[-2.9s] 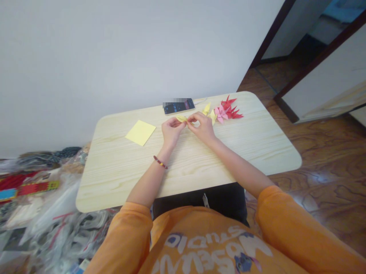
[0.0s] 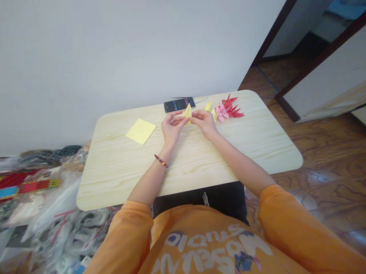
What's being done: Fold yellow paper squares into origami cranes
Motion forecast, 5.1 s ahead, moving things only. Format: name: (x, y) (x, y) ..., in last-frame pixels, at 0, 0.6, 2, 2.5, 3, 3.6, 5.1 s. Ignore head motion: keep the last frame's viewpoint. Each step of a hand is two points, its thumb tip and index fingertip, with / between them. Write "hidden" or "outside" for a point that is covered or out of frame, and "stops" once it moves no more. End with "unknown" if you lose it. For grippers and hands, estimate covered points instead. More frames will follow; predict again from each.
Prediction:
left hand: (189, 119)/(182, 112) (189, 118)/(185, 117) (192, 122)/(188, 120) (189, 120)/(186, 119) (182, 117)/(184, 116) stops
right hand: (188, 119)/(191, 116) (188, 118)/(190, 116) (188, 117)/(191, 113) (188, 119)/(188, 118) (189, 121)/(183, 122) (188, 119)/(188, 112) (189, 116)/(194, 119)

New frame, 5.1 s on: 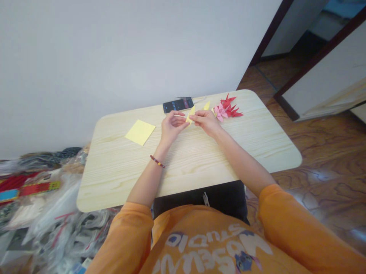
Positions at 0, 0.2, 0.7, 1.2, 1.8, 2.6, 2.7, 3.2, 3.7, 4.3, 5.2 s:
yellow origami crane: (190, 116) (190, 117) (189, 116) (191, 118) (189, 118) (186, 119) (186, 119) (187, 122) (188, 124) (188, 118) (185, 119)
right hand: (188, 117)/(193, 120) (188, 116)/(194, 118) (188, 115)/(192, 118) (189, 114)/(192, 117) (188, 113)/(191, 113) (186, 118)/(187, 119) (185, 117)/(187, 120) (186, 118)/(188, 116) (185, 123)/(188, 117) (187, 117)/(188, 117) (187, 118)/(187, 121)

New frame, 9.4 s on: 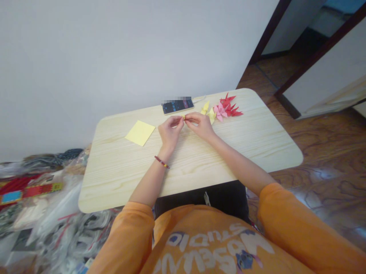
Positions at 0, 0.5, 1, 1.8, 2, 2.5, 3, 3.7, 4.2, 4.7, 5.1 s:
yellow origami crane: (184, 118) (186, 119) (185, 120) (186, 119) (187, 118) (185, 118) (186, 116) (185, 112) (188, 118) (186, 125) (183, 126)
left hand: (184, 119)/(183, 119) (185, 120)/(183, 121) (185, 121)/(184, 122) (183, 118)/(182, 119) (186, 119)/(184, 120) (182, 117)/(180, 118) (179, 118)/(180, 116) (176, 118)/(178, 115) (179, 118)/(175, 114) (188, 125)/(186, 123) (186, 122)/(185, 124)
right hand: (184, 122)/(183, 121) (187, 118)/(184, 121) (186, 119)/(183, 121) (189, 118)/(186, 120) (188, 117)/(189, 118) (189, 115)/(190, 115) (192, 116)/(192, 114) (193, 112)/(193, 111) (195, 113)/(196, 113) (190, 116)/(190, 117) (186, 121)/(184, 120)

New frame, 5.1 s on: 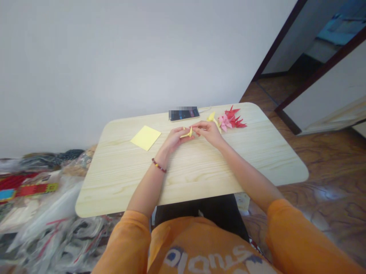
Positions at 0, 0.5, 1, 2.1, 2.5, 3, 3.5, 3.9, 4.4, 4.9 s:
yellow origami crane: (189, 133) (190, 136) (191, 137) (189, 133) (189, 133) (188, 132) (189, 132) (189, 133) (191, 132) (205, 121)
left hand: (192, 130)/(190, 132) (192, 134)/(191, 134) (196, 135)/(194, 136) (195, 130)/(193, 131) (195, 130)/(192, 131) (194, 129)/(191, 130) (195, 129)/(192, 130) (194, 129)/(192, 131) (190, 126)/(191, 126) (189, 128)/(187, 123)
right hand: (192, 129)/(190, 128) (193, 131)/(192, 131) (194, 132)/(195, 130) (196, 130)/(197, 130) (195, 129)/(196, 130) (194, 129)/(195, 129) (194, 129)/(196, 129) (194, 130)/(196, 130) (195, 130)/(197, 130) (209, 119)/(209, 119)

